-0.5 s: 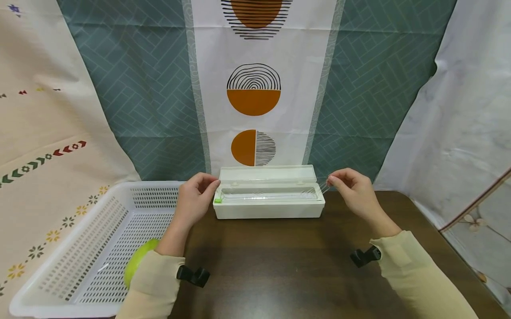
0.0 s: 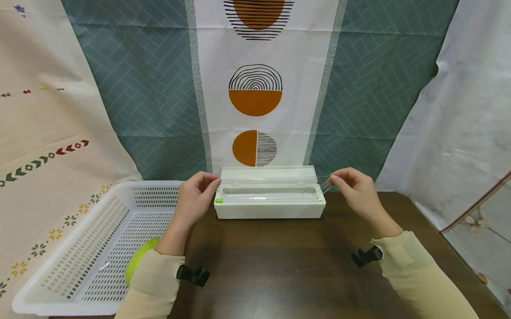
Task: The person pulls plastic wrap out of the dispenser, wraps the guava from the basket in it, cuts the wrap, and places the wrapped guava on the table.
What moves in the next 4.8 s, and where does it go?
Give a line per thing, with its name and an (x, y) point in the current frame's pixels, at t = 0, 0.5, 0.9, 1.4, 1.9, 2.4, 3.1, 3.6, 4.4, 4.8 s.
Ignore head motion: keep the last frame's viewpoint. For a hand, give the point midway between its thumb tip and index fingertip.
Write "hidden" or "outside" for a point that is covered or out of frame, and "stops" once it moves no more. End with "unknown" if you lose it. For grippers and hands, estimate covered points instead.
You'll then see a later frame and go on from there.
right hand: (329, 178) (329, 177) (331, 175) (333, 175) (334, 174) (334, 172) (335, 169) (337, 168) (341, 167) (341, 168)

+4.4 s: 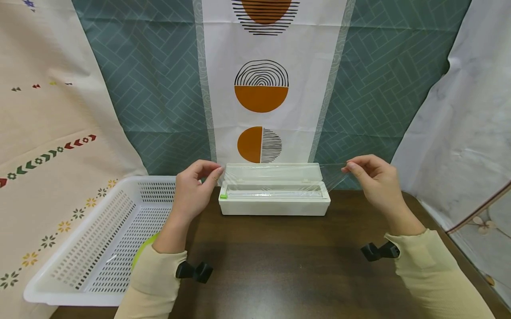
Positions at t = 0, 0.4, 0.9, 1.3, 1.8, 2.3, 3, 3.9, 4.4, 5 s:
clear plastic wrap: (280, 181) (281, 181) (282, 188) (283, 199) (281, 206) (279, 215) (281, 227) (278, 238) (277, 241) (277, 243)
left hand: (219, 170) (218, 171) (223, 180) (225, 189) (227, 199) (229, 214) (233, 237) (235, 262) (231, 278) (232, 256)
right hand: (347, 165) (348, 166) (346, 173) (343, 182) (339, 193) (338, 207) (334, 230) (330, 262) (333, 271) (332, 271)

